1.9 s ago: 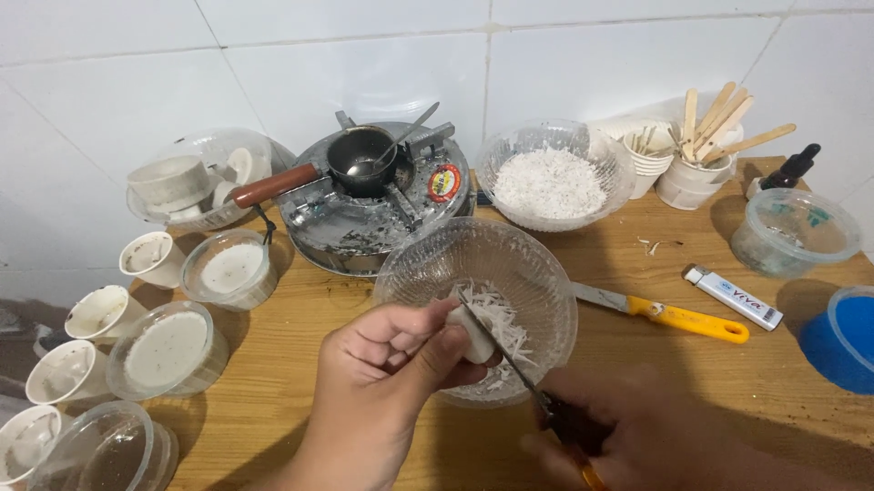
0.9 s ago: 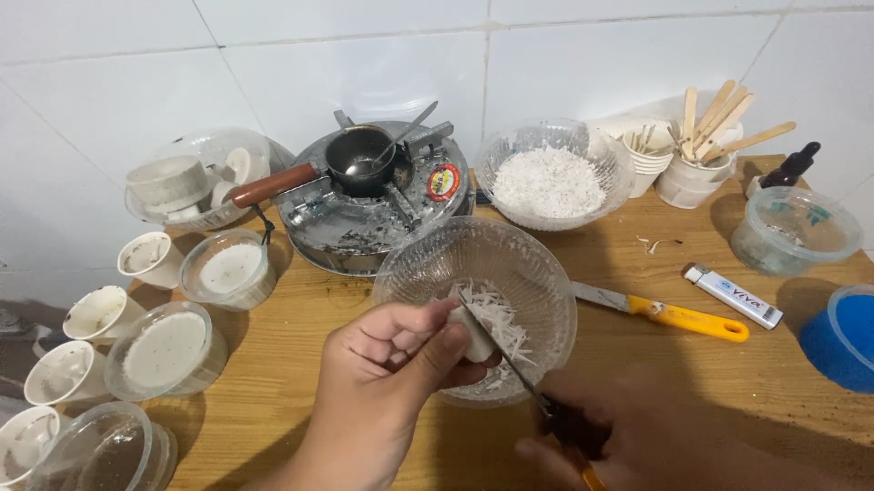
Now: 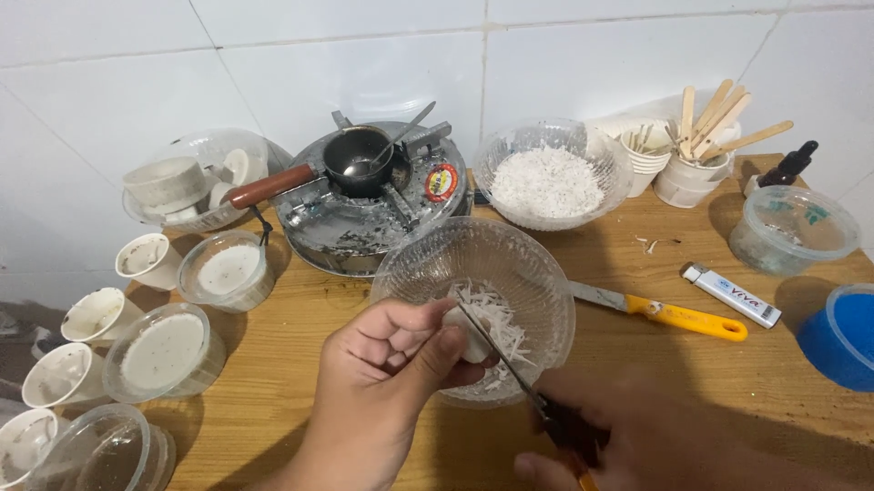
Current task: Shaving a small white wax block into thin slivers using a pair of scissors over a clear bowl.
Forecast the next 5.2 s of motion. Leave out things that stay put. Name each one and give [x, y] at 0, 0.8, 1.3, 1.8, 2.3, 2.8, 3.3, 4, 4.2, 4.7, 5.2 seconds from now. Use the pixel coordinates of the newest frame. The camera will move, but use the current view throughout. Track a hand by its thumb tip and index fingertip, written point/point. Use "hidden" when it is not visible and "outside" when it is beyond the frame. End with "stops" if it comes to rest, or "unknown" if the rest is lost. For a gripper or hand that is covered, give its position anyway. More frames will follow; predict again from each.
left hand: [454, 335]/[453, 320] [450, 337]/[445, 320] [448, 334]/[443, 326] [450, 337]/[440, 331] [453, 337]/[450, 326] [456, 343]/[436, 344] [459, 341]/[441, 348] [458, 345]/[442, 342] [451, 335]/[445, 325] [452, 337]/[450, 318] [448, 336]/[445, 325]
right hand: [525, 466]/[540, 431] [535, 432]/[565, 427] [531, 436]/[565, 431] [537, 437]/[561, 432] [531, 436]/[570, 434] [531, 446]/[554, 432] [527, 453]/[559, 437] [526, 438]/[569, 429] [516, 466]/[517, 416] [526, 441]/[560, 431] [538, 431]/[554, 425]

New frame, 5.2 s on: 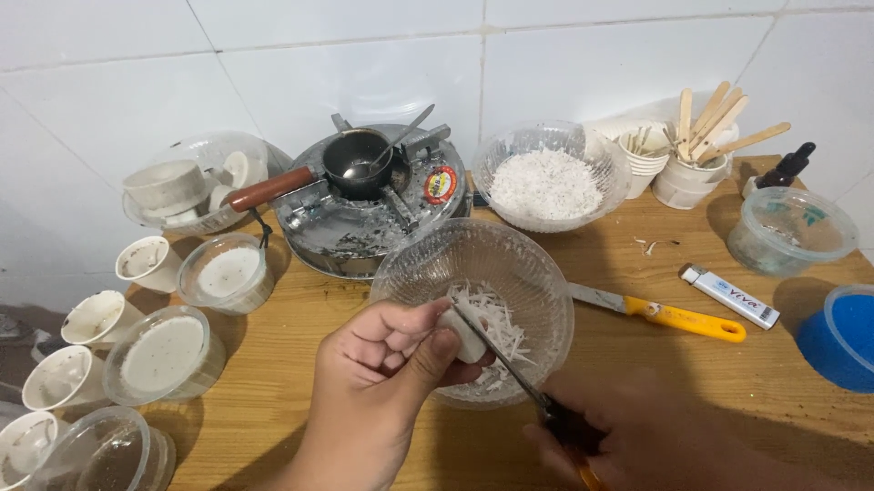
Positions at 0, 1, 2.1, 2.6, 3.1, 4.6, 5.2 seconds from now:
right hand: [537, 432]/[553, 426] [539, 433]/[533, 417] [522, 446]/[560, 435] [542, 430]/[565, 428] [530, 449]/[522, 411] [534, 457]/[502, 377] [581, 442]/[577, 460]

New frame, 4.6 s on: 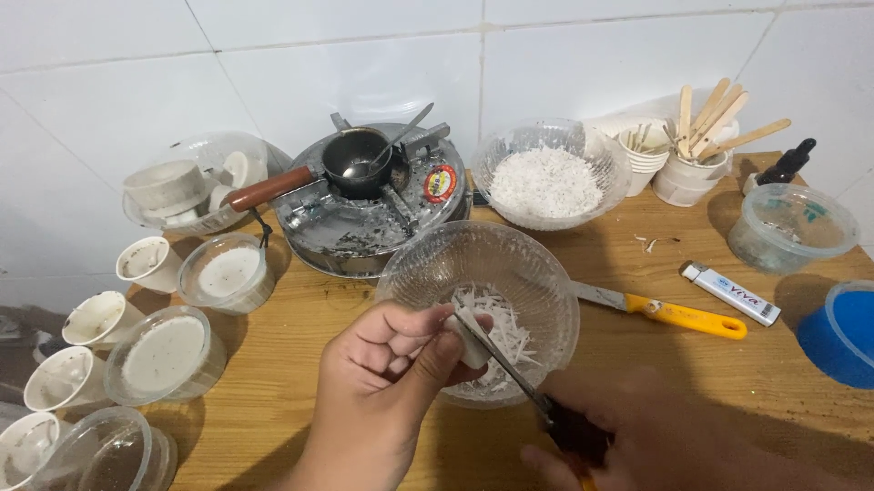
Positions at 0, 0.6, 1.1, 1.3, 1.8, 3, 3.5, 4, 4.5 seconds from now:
orange-handled scissors: [542, 406] [546, 399] [545, 406] [543, 406] [544, 400] [570, 371] [627, 292] [567, 264] [492, 160]
small white wax block: [468, 342] [466, 335] [471, 343] [470, 342] [469, 339] [438, 344] [425, 218] hidden hidden
left hand: [452, 338]/[446, 328] [445, 337]/[436, 330] [455, 340]/[448, 332] [453, 340]/[449, 330] [454, 338]/[447, 330] [419, 334]/[417, 315] [422, 241]/[482, 217] [538, 329]/[476, 279] [536, 204]/[446, 248]
right hand: [535, 456]/[502, 375] [582, 441]/[577, 458] [537, 448]/[522, 405] [544, 440]/[550, 423] [567, 445]/[572, 447] [525, 403]/[594, 371] [645, 330]/[701, 314] [598, 274]/[597, 294] [568, 88]/[553, 29]

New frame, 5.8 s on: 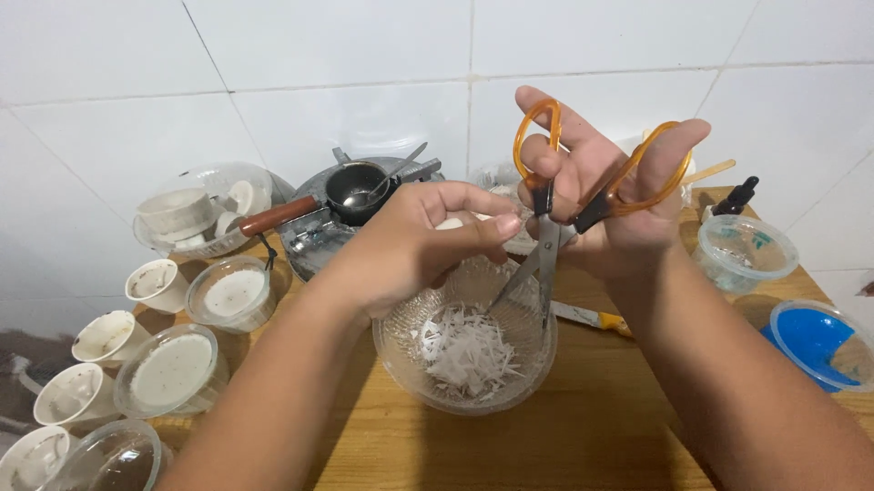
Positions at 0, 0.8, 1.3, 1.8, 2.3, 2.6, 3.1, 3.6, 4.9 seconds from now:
orange-handled scissors: [560, 218] [571, 194] [587, 197] [577, 195] [565, 225] [545, 216] [649, 285] [624, 288] [613, 333]
small white wax block: [452, 226] [448, 202] [493, 230] [495, 219] [446, 216] [432, 285] [420, 302] [416, 299] [426, 300]
left hand: [519, 225]/[523, 224] [451, 188]/[474, 152] [489, 221]/[508, 189] [495, 245]/[507, 165] [461, 244]/[456, 197] [451, 302]/[429, 289] [457, 321]/[426, 274] [416, 308]/[413, 277] [435, 332]/[416, 268]
right hand: [700, 128]/[522, 102] [615, 87]/[577, 56] [614, 80]/[582, 85] [592, 102]/[578, 71] [576, 181]/[561, 114] [576, 181]/[564, 123] [863, 274]/[781, 211] [677, 331]/[606, 229] [585, 366]/[575, 315]

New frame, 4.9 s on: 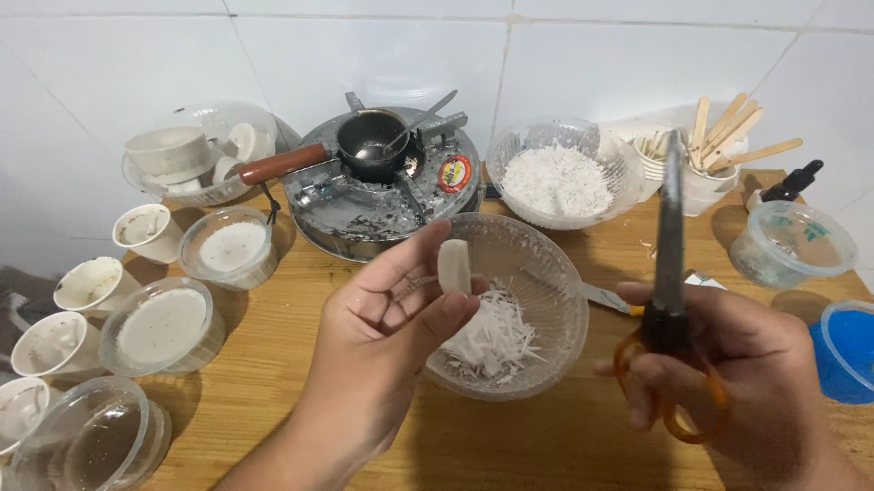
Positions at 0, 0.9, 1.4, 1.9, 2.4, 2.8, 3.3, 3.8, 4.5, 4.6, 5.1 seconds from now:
orange-handled scissors: [666, 321] [560, 364] [558, 386] [557, 382] [554, 389] [557, 384] [557, 383] [553, 388] [556, 382] [553, 384] [555, 389]
small white wax block: [455, 267] [496, 312] [485, 304] [479, 298] [473, 302] [480, 298] [489, 304] [471, 298] [478, 300] stops
left hand: [464, 305]/[445, 229] [493, 334]/[506, 324] [485, 321]/[498, 314] [478, 306]/[498, 305] [476, 316]/[491, 301] [486, 313]/[500, 305] [486, 318]/[502, 299] [474, 310]/[485, 293] [478, 311]/[492, 293] [480, 315]/[493, 301] [484, 318]/[496, 304]
right hand: [629, 355]/[621, 296] [568, 419]/[559, 328] [582, 440]/[544, 345] [554, 429]/[537, 349] [568, 433]/[547, 357] [550, 435]/[528, 351] [554, 431]/[534, 349] [571, 431]/[537, 359] [555, 429]/[532, 357] [543, 434]/[521, 360] [570, 432]/[540, 370]

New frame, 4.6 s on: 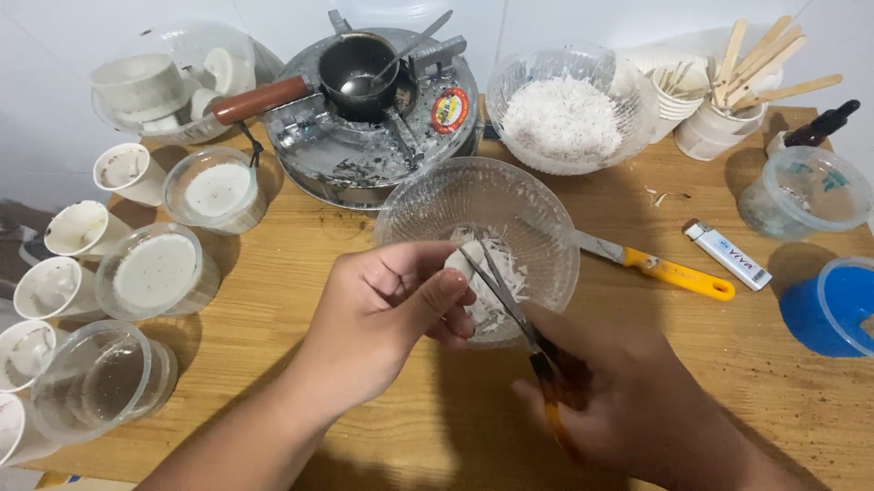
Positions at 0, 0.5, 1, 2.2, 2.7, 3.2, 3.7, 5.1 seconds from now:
left hand: [461, 277]/[477, 260] [465, 280]/[480, 263] [466, 286]/[479, 268] [469, 286]/[482, 277] [472, 290]/[489, 273] [463, 283]/[480, 268] stops
right hand: [520, 386]/[503, 317] [549, 380]/[524, 324] [542, 381]/[510, 319] [545, 388]/[514, 313] [506, 412]/[491, 317] [536, 396]/[516, 360] [541, 392]/[506, 320] [519, 387]/[504, 324]

